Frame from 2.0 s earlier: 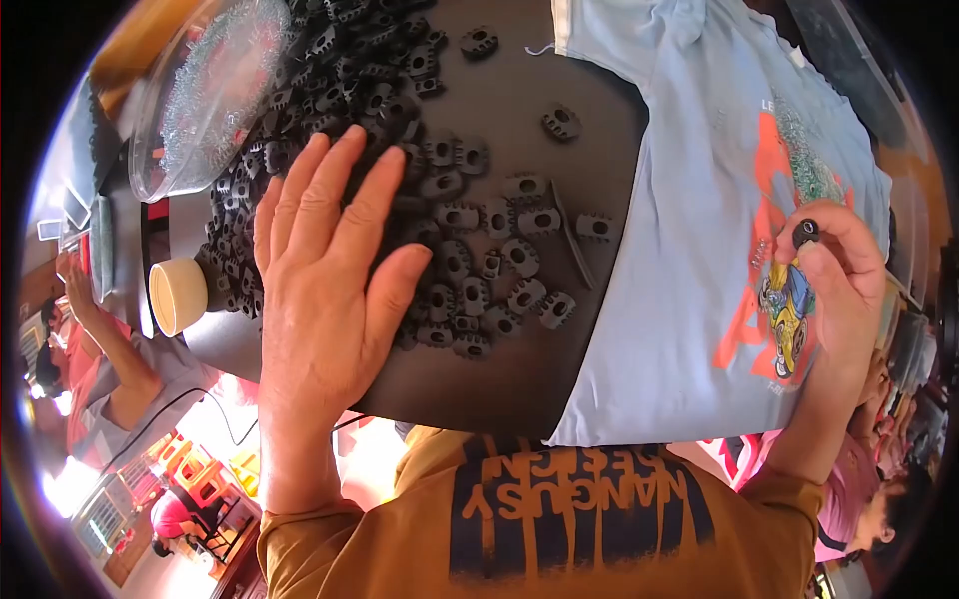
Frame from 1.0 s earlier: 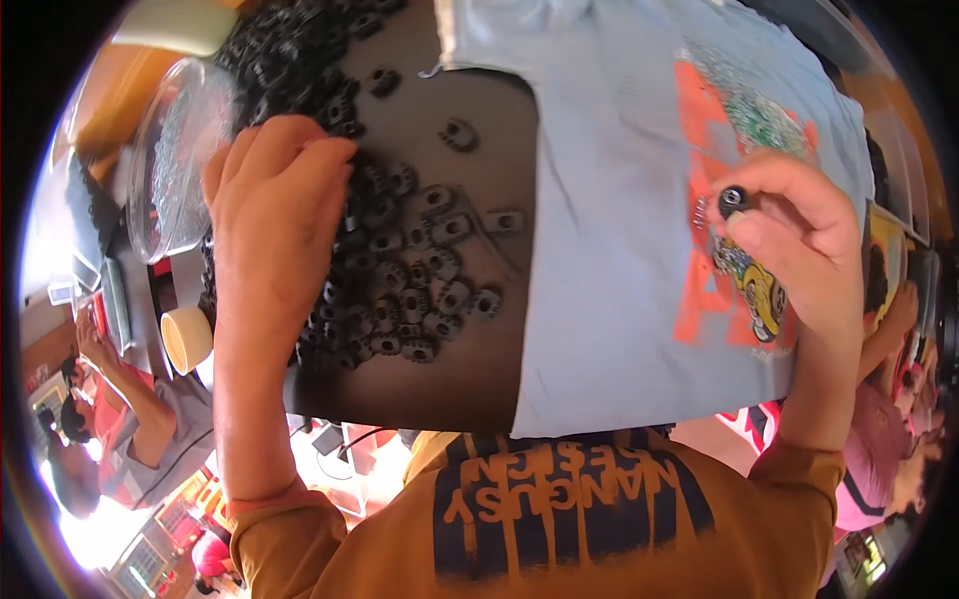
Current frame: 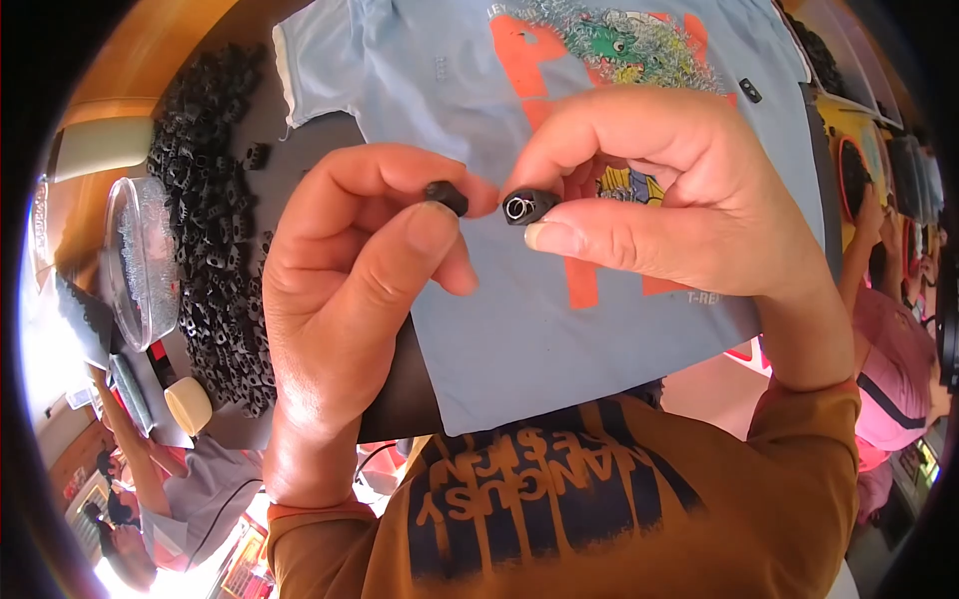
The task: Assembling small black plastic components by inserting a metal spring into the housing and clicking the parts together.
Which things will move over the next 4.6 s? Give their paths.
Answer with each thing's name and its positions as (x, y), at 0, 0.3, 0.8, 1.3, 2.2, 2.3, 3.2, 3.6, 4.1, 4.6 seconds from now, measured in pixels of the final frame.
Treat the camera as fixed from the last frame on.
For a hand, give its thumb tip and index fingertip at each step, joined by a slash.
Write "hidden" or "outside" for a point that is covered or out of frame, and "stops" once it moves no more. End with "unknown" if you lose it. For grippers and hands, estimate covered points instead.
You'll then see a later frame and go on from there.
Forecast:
black plastic cord-lock housing: (529, 205) (533, 204) (530, 233) (527, 214) (516, 94) outside hidden hidden hidden hidden
small black plastic plunger: (445, 196) (474, 215) (503, 238) (491, 212) (504, 85) hidden hidden hidden hidden hidden
left hand: (425, 214)/(445, 169) (446, 225)/(453, 164) (474, 253)/(483, 223) (457, 237)/(467, 190) (487, 231)/(417, 95) (492, 246)/(430, 114) (620, 372)/(603, 363) (620, 369)/(633, 362) (622, 356)/(625, 341) (614, 353)/(619, 345)
right hand: (556, 240)/(538, 211) (557, 239)/(541, 211) (544, 249)/(530, 229) (541, 228)/(532, 223) (534, 112)/(516, 104) (586, 7)/(578, 12) (338, 490)/(298, 474) (314, 483)/(278, 462) (263, 264)/(253, 265) (270, 265)/(264, 259)

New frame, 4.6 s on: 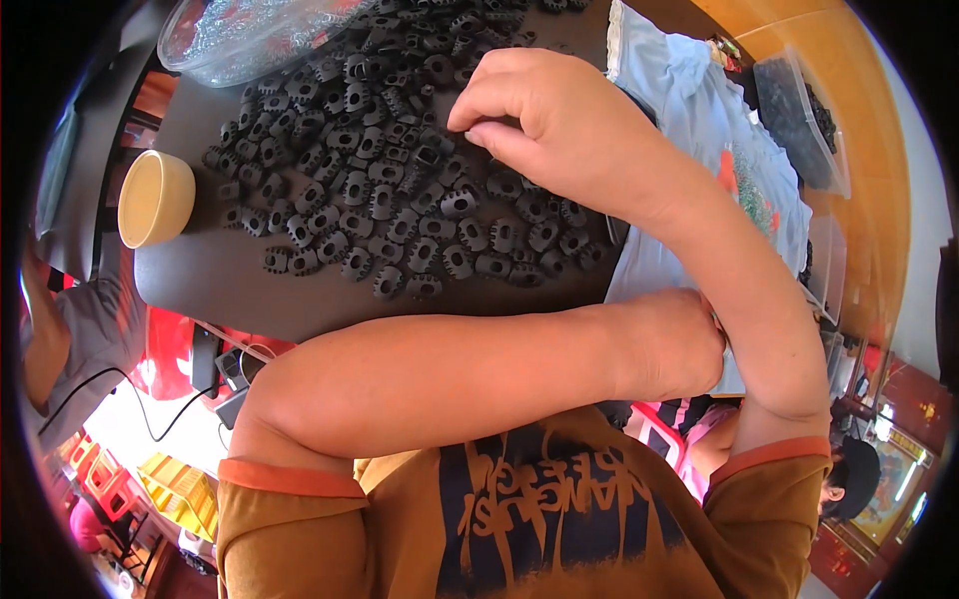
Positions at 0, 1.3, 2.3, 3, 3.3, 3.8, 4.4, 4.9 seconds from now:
black plastic cord-lock housing: hidden hidden hidden hidden (807, 214) (801, 226) (757, 235) (751, 242)
small black plastic plunger: hidden (782, 245) hidden (707, 249) hidden hidden hidden hidden
small tangled metal springs: (755, 237) (755, 237) (755, 237) (755, 237) (755, 237) (729, 234) (757, 228) (760, 239)
left hand: (668, 370)/(669, 366) (780, 258)/(760, 275) (727, 343)/(737, 338) (709, 230)/(717, 228) (693, 226)/(699, 212) (712, 235)/(708, 211) (731, 231)/(727, 201) (733, 221)/(719, 212)
right hand: (481, 130)/(470, 119) (791, 252)/(782, 230) (537, 128)/(533, 111) (819, 209)/(805, 204) (816, 217)/(799, 210) (805, 226)/(788, 220) (747, 242)/(733, 234) (738, 254)/(738, 243)

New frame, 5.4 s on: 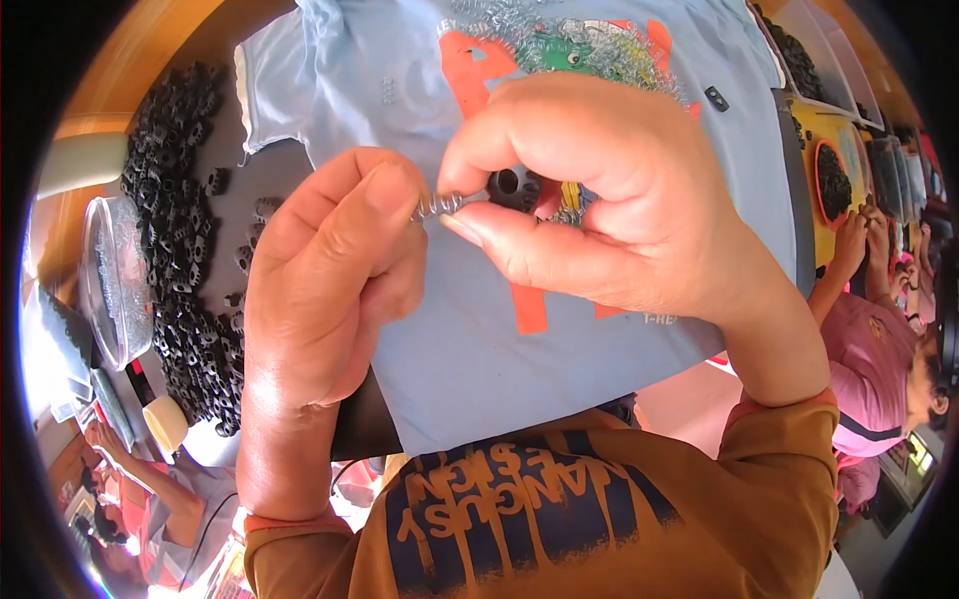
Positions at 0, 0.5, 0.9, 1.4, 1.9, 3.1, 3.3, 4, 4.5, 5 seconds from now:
black plastic cord-lock housing: (514, 187) (526, 156) (524, 158) (520, 124) (522, 140) (526, 145) (526, 146) (520, 153) hidden hidden
small tangled metal springs: (442, 207) (445, 186) (449, 193) (442, 170) (421, 188) (446, 188) (432, 194) (417, 174) (424, 191) (443, 168)
left hand: (382, 159)/(425, 191) (413, 209)/(408, 189) (423, 212)/(424, 237) (416, 203)/(404, 179) (415, 212)/(400, 202) (420, 225)/(418, 184) (419, 218)/(416, 174) (389, 210)/(383, 158) (390, 226)/(380, 199) (395, 228)/(408, 150)
right hand: (484, 222)/(484, 206) (489, 217)/(478, 195) (498, 209)/(475, 192) (480, 172)/(458, 153) (469, 199)/(466, 189) (482, 195)/(484, 220) (479, 202)/(469, 209) (463, 218)/(442, 224) (476, 222)/(466, 274) (488, 181)/(469, 260)

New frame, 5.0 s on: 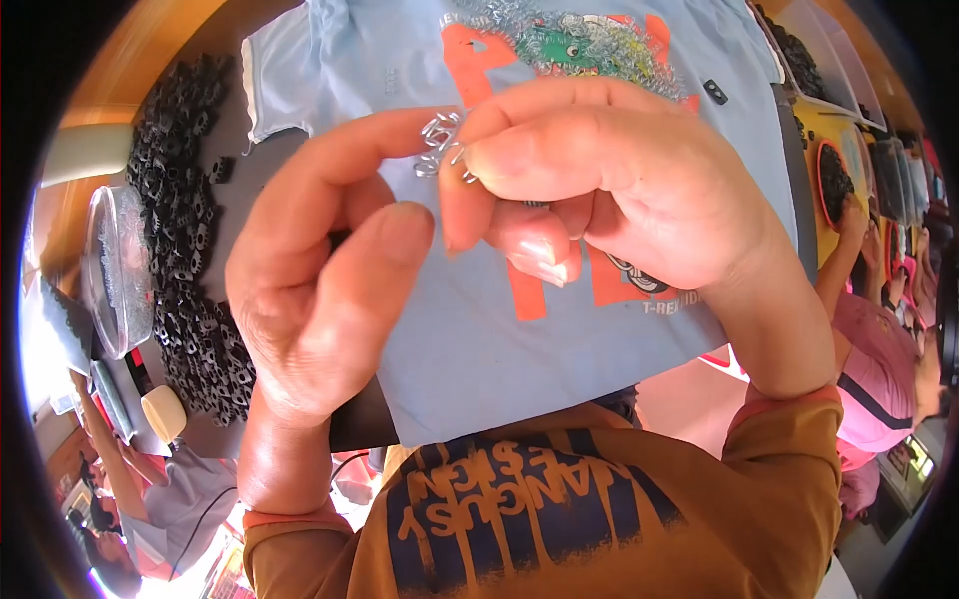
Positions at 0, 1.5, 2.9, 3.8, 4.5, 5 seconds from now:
black plastic cord-lock housing: hidden (520, 146) hidden (470, 161) (472, 145) (464, 167)
small tangled metal springs: (442, 145) (431, 166) (438, 150) (408, 162) (418, 170) (426, 168)
left hand: (395, 208)/(410, 134) (417, 187)/(398, 156) (390, 156)/(409, 126) (359, 158)/(378, 138) (380, 181)/(387, 149) (400, 193)/(400, 158)
right hand: (486, 158)/(467, 240) (467, 199)/(459, 196) (495, 127)/(480, 194) (506, 156)/(432, 110) (484, 186)/(436, 124) (492, 180)/(440, 112)

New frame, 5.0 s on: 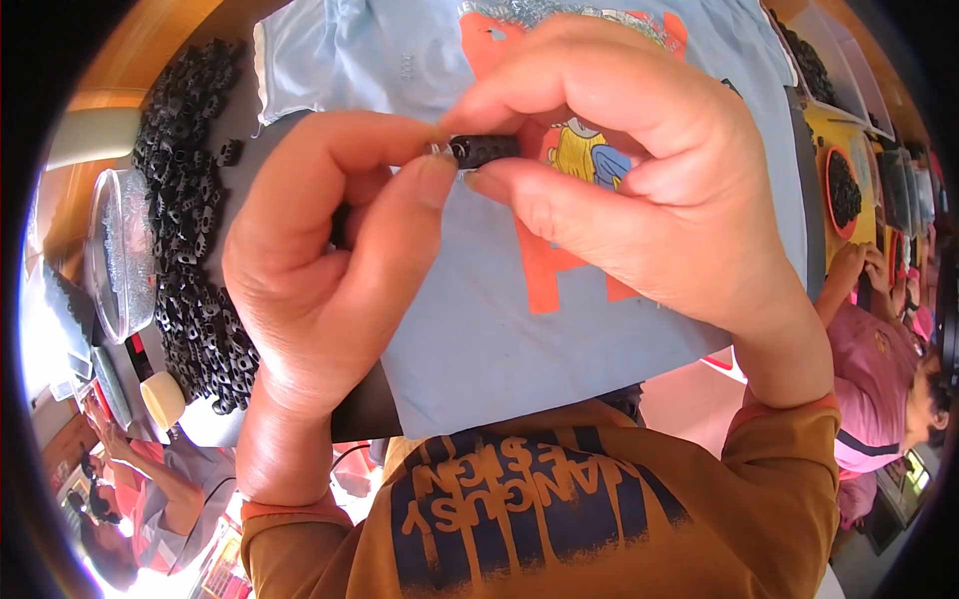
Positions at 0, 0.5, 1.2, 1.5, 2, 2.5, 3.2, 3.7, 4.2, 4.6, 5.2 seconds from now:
black plastic cord-lock housing: (484, 150) (504, 98) (485, 152) (475, 165) (474, 152) (481, 140) (482, 151) (482, 158) (472, 164) stops
small black plastic plunger: hidden (357, 153) (362, 132) (412, 146) (441, 147) (424, 134) (434, 145) (437, 156) (422, 154) (413, 156) (441, 160)
small tangled metal springs: (442, 151) (454, 150) (475, 149) (469, 158) (469, 146) (466, 140) hidden hidden hidden hidden hidden
left hand: (415, 176)/(416, 141) (267, 118)/(408, 54) (302, 127)/(308, 36) (354, 133)/(321, 23) (385, 115)/(410, 101) (373, 111)/(409, 94) (397, 143)/(412, 116) (407, 167)/(416, 130) (376, 127)/(404, 121) (357, 127)/(405, 123) (408, 138)/(435, 124)
right hand: (513, 163)/(461, 94) (531, 140)/(462, 80) (519, 151)/(462, 75) (502, 157)/(449, 85) (508, 172)/(452, 117) (511, 176)/(465, 124) (494, 183)/(469, 130) (501, 198)/(491, 149) (498, 192)/(487, 152) (500, 198)/(496, 159) (481, 185)/(479, 150)

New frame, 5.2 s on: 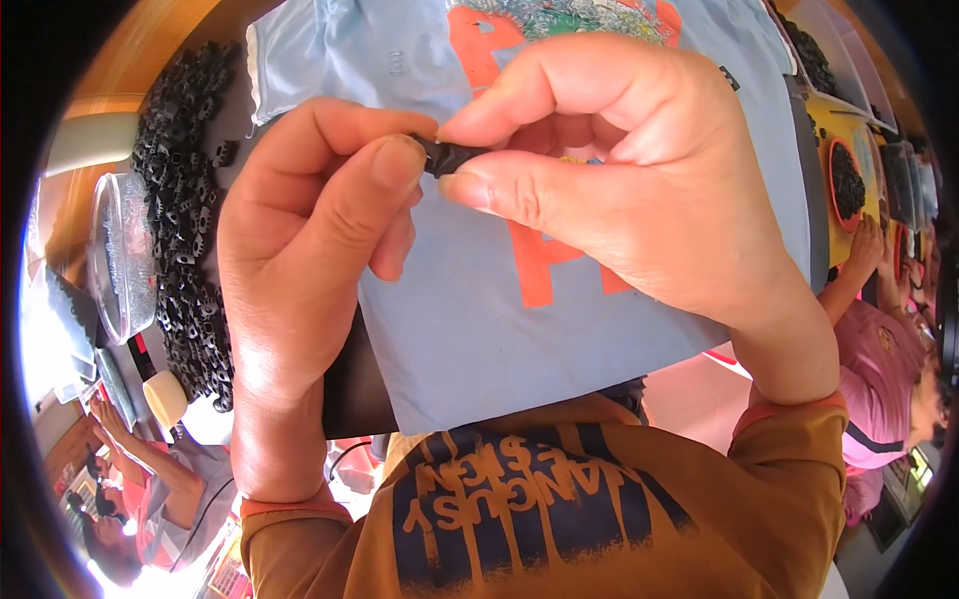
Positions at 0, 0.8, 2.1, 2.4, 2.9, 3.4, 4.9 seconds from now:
black plastic cord-lock housing: (457, 157) (448, 148) (420, 155) hidden hidden hidden hidden
small black plastic plunger: (427, 153) (425, 138) (398, 130) hidden hidden hidden hidden
left hand: (392, 132)/(421, 118) (439, 203)/(417, 99) (439, 216)/(397, 109) unknown
right hand: (467, 177)/(464, 141) (463, 168)/(456, 146) (527, 1)/(505, 23) (508, 9)/(499, 32) (526, 20)/(508, 49) (489, 168)/(500, 164) (514, 149)/(510, 141)

